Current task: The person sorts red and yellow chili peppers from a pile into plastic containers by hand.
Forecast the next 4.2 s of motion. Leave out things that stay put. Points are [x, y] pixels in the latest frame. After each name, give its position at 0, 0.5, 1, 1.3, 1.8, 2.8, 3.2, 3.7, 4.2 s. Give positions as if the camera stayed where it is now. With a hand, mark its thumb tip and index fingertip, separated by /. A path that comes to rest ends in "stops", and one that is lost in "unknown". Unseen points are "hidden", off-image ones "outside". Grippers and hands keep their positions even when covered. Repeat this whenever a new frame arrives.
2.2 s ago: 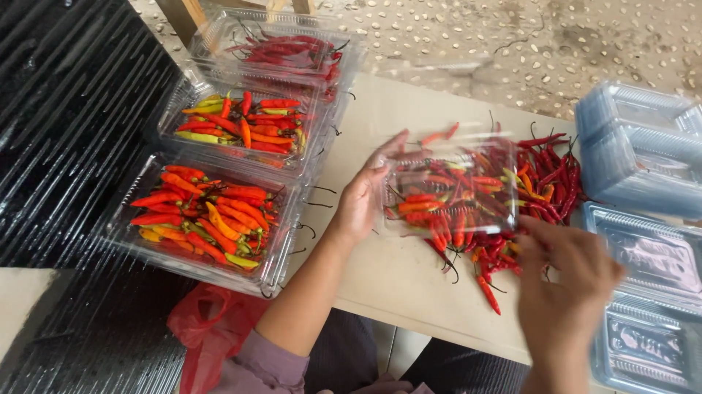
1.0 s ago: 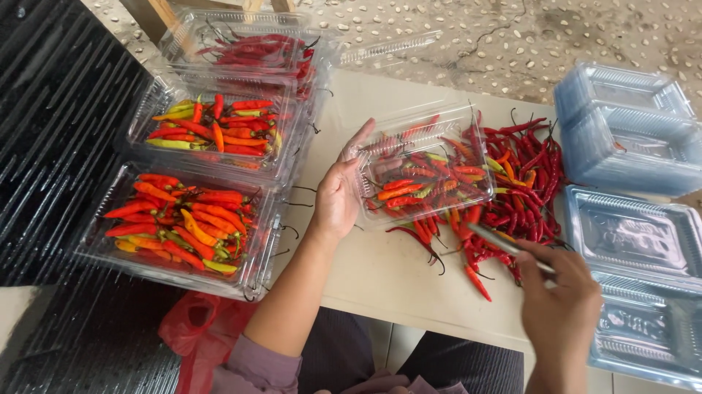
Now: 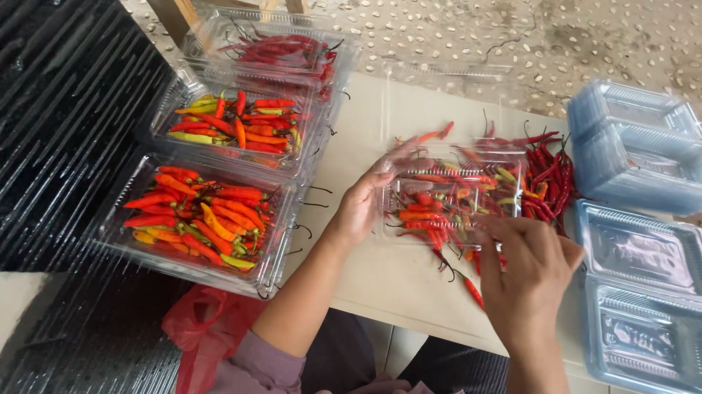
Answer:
clear plastic clamshell container: [452, 181] [447, 176] [437, 163] [437, 166] [444, 177] [450, 176] [446, 168] [446, 166] [440, 169]
metal tongs: [499, 233] [492, 244] [486, 253] [485, 255] [574, 248] [537, 251] [536, 250] [492, 259] [579, 253]
plump red chili pepper: [427, 200] [417, 194] [409, 179] [408, 181] [412, 190] [411, 182] stops
red chili pepper: hidden hidden hidden [446, 230] [536, 197] [420, 194] [413, 193] [414, 195] [411, 198]
red chili pepper: hidden hidden hidden hidden hidden hidden hidden [454, 234] [534, 208]
left hand: [391, 176]/[418, 144] [388, 170]/[407, 135] [376, 162]/[388, 125] [375, 162]/[387, 126] [384, 166]/[403, 133] [387, 167]/[408, 134] [379, 162]/[394, 128] stops
right hand: [487, 232]/[482, 221] [520, 236]/[519, 221] [491, 258]/[491, 245] [493, 260]/[491, 250] [584, 259]/[593, 246] [531, 246]/[534, 234] [545, 257]/[549, 244] [482, 259]/[484, 249] [591, 261]/[598, 248]

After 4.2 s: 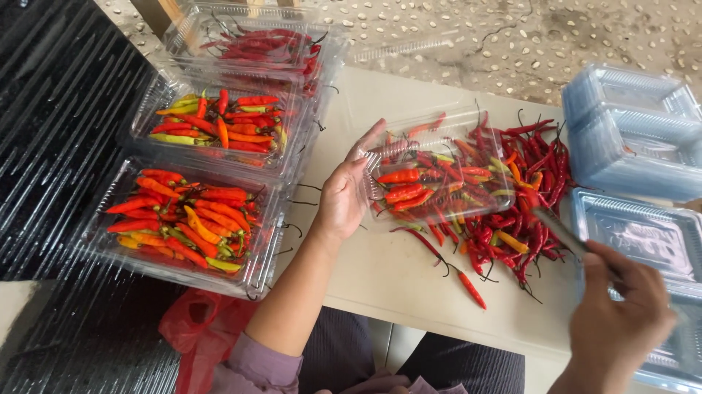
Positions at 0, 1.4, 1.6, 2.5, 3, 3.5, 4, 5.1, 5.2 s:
metal tongs: [577, 245] [571, 227] [568, 218] hidden hidden [596, 213] [459, 199] [571, 189] [583, 189]
red chili pepper: [531, 200] [410, 207] [409, 203] [406, 201] [406, 201] [408, 204] hidden hidden hidden
small green chili pepper: hidden hidden hidden [534, 193] [534, 193] [540, 181] [412, 181] stops
left hand: [366, 158]/[384, 122] [367, 159]/[391, 126] [364, 157]/[387, 124] [362, 157]/[384, 123] [362, 158]/[383, 122] [366, 157]/[388, 125] [378, 169]/[401, 134] [371, 164]/[390, 130] [369, 163]/[390, 129]
right hand: [590, 253]/[597, 240] [568, 223]/[571, 209] [573, 214]/[572, 208] [568, 213]/[561, 207] [575, 214]/[567, 203] [610, 223]/[612, 208] [476, 209]/[471, 194] [583, 190]/[579, 182] [594, 198]/[593, 187]

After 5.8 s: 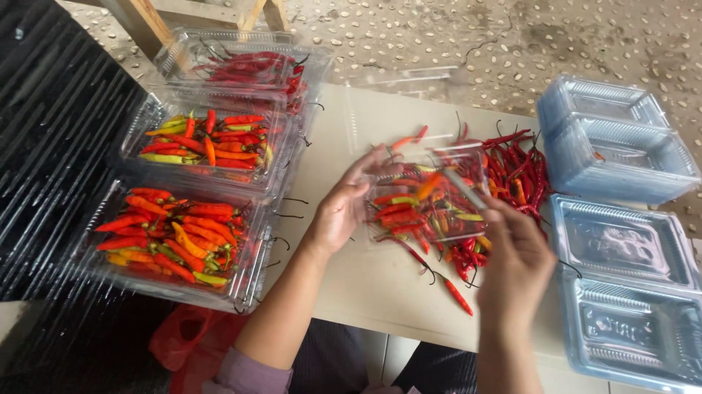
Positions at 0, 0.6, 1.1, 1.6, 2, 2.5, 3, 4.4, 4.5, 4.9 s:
clear plastic clamshell container: [423, 181] [419, 184] [424, 186] [426, 193] [432, 195] [426, 192] [422, 184] [415, 171] [415, 172] [416, 180]
metal tongs: [477, 201] [451, 212] [454, 208] [494, 219] [465, 215] [481, 225] [475, 235] [538, 254] [553, 251] [539, 237]
small green chili pepper: [404, 200] [401, 202] [415, 208] [414, 217] [416, 224] [420, 218] [420, 210] [409, 189] [409, 190] [413, 202]
orange chili pepper: [429, 186] [382, 189] [407, 196] [419, 199] [402, 204] [398, 200] [396, 191] [384, 175] [384, 176] [390, 183]
slender red-orange chili pepper: [457, 295] [457, 295] [457, 295] [457, 295] [457, 295] [457, 295] [457, 295] [499, 225] [515, 226] [489, 198]
left hand: [367, 187]/[385, 147] [369, 189]/[388, 151] [375, 196]/[396, 156] [370, 188]/[392, 158] [372, 190]/[398, 160] [368, 187]/[392, 155] [365, 180]/[388, 151] [348, 167]/[365, 138] [348, 167]/[365, 138] [356, 171]/[376, 144]
right hand: [490, 214]/[492, 200] [460, 222]/[457, 207] [464, 213]/[465, 203] [500, 228]/[495, 217] [463, 220]/[457, 211] [479, 231]/[475, 222] [468, 236]/[462, 226] [547, 251]/[550, 247] [564, 254]/[565, 244] [551, 244]/[555, 230]

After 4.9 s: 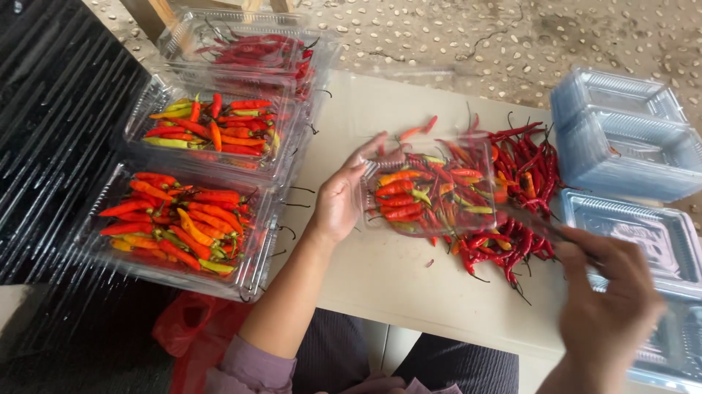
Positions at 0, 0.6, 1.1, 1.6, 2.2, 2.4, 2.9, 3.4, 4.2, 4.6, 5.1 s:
clear plastic clamshell container: [426, 174] [430, 175] [423, 167] [417, 162] [416, 161] [416, 161] [417, 161] [417, 161] [427, 177] [428, 177] [422, 170]
metal tongs: [552, 235] [505, 231] [572, 226] [551, 233] [528, 240] [521, 242] [537, 235] [554, 228] [500, 224] [494, 231] [538, 237]
small green chili pepper: [421, 196] [423, 201] [418, 188] [412, 181] [410, 179] [409, 179] [411, 180] [411, 181] [420, 202] [420, 202] [414, 192]
orange chili pepper: [398, 176] [400, 180] [392, 169] [387, 166] [385, 163] [384, 164] [385, 165] [385, 165] [399, 179] [399, 179] [392, 172]
slender red-orange chili pepper: [501, 194] [445, 216] [444, 198] [441, 191] [439, 188] [439, 189] [440, 189] [441, 188] [441, 219] [440, 220] [443, 207]
orange chili pepper: hidden hidden hidden hidden hidden hidden hidden [520, 189] [452, 204] [449, 212] [449, 198]
left hand: [364, 163]/[385, 135] [367, 169]/[393, 140] [356, 160]/[376, 130] [350, 156]/[368, 127] [348, 158]/[365, 125] [348, 158]/[365, 127] [348, 158]/[366, 127] [348, 158]/[367, 127] [365, 165]/[390, 138] [365, 166]/[391, 138] [357, 161]/[379, 132]
right hand: [564, 243]/[569, 229] [512, 235]/[507, 230] [571, 236]/[585, 221] [474, 225]/[471, 215] [520, 242]/[527, 230] [523, 243]/[529, 229] [504, 242]/[507, 231] [567, 241]/[573, 228] [513, 238]/[511, 225] [511, 237]/[503, 227] [545, 241]/[547, 230]

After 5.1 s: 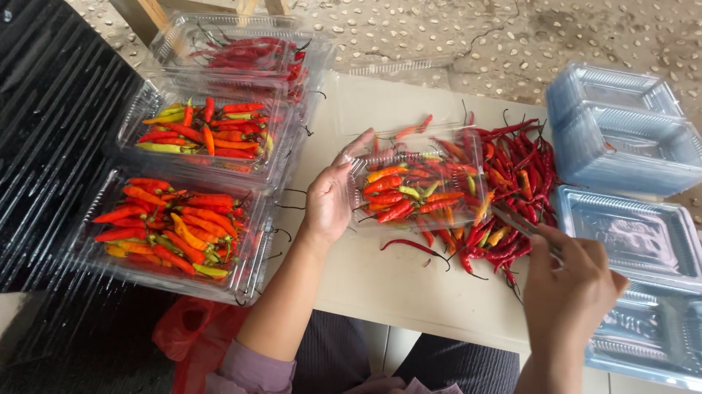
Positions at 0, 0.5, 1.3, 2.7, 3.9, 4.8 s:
metal tongs: [534, 234] [536, 232] [506, 219] [497, 220] [531, 205] [501, 220]
small green chili pepper: [408, 192] [409, 193] [415, 207] [414, 207] [403, 187] [410, 202]
orange chili pepper: [386, 172] [387, 173] [394, 185] [394, 185] [381, 169] [390, 180]
orange chili pepper: [443, 197] [446, 197] [447, 217] hidden hidden hidden
yellow-orange chili pepper: [483, 209] [498, 199] [457, 188] [451, 210] [436, 185] [441, 204]
small green chili pepper: hidden hidden hidden hidden [496, 175] [437, 196]
left hand: [350, 162]/[372, 132] [351, 163]/[373, 132] [361, 173]/[387, 142] [364, 176]/[389, 143] [345, 160]/[365, 129] [357, 167]/[383, 139]
right hand: [541, 238]/[543, 227] [551, 237]/[550, 228] [509, 223]/[510, 212] [506, 226]/[499, 216] [546, 215]/[547, 203] [516, 222]/[514, 212]

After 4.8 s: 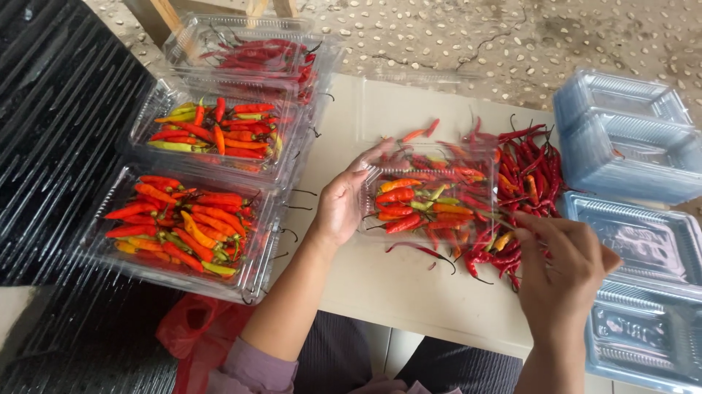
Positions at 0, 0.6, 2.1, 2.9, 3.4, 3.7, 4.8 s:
clear plastic clamshell container: [428, 178] [421, 169] [428, 183] [418, 168] [418, 168] [422, 175] [429, 185]
metal tongs: [510, 225] [529, 232] [502, 217] [522, 227] [531, 229] [551, 221] [495, 208]
small green chili pepper: [419, 206] [414, 193] [419, 210] [410, 191] [410, 191] [414, 198] [419, 212]
orange chili pepper: [399, 184] [391, 173] [400, 187] [390, 172] [390, 173] [393, 179] [398, 189]
yellow-orange chili pepper: [450, 209] [445, 190] [451, 214] [443, 189] [443, 190] [447, 200] [450, 218]
small green chili pepper: [446, 200] [440, 183] [447, 205] [438, 182] [438, 183] [441, 192] [445, 209]
red chili pepper: hidden hidden hidden hidden hidden [510, 175] [440, 180]
left hand: [367, 170]/[392, 143] [355, 164]/[377, 134] [368, 173]/[395, 145] [352, 164]/[374, 134] [353, 165]/[374, 134] [359, 166]/[381, 138] [368, 175]/[396, 146]
right hand: [525, 228]/[523, 218] [536, 235]/[531, 233] [509, 225]/[505, 213] [529, 232]/[525, 222] [541, 231]/[540, 221] [562, 232]/[568, 217] [511, 219]/[505, 210]

